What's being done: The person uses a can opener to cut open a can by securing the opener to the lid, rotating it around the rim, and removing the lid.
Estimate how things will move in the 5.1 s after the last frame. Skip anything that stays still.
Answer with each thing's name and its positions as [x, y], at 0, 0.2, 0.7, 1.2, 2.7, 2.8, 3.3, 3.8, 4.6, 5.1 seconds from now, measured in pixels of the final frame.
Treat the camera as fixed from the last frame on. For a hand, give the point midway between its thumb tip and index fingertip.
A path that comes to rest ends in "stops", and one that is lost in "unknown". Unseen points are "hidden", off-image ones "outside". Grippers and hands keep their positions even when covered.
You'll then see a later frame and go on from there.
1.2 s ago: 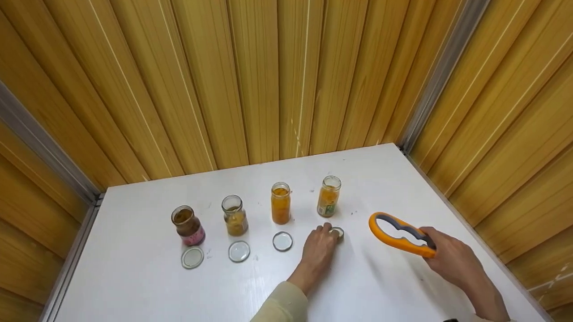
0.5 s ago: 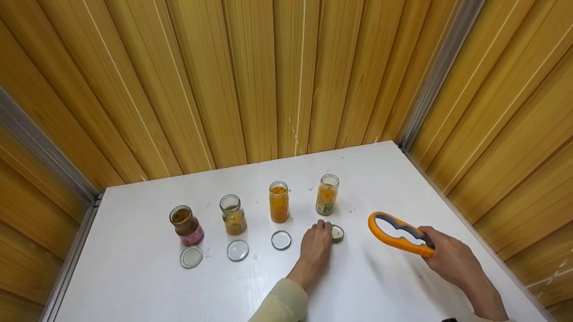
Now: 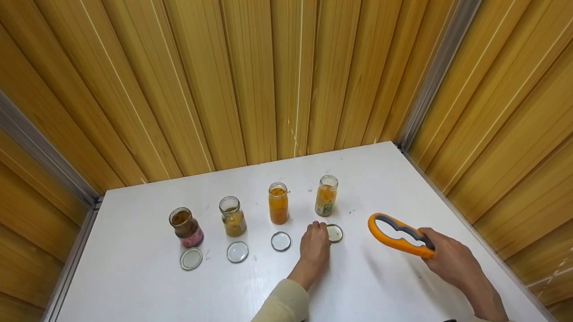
orange and gray jar opener: [402, 235] [402, 235] [400, 232] [399, 227] [398, 220] [401, 219] [404, 217] [398, 225] [392, 238] [391, 239]
left hand: [330, 236] [330, 236] [330, 236] [323, 241] [206, 267] [195, 267] [162, 274] [154, 282] stops
right hand: [425, 248] [426, 247] [423, 244] [421, 240] [415, 236] [416, 235] [419, 237] [416, 245] [410, 257] [409, 262]

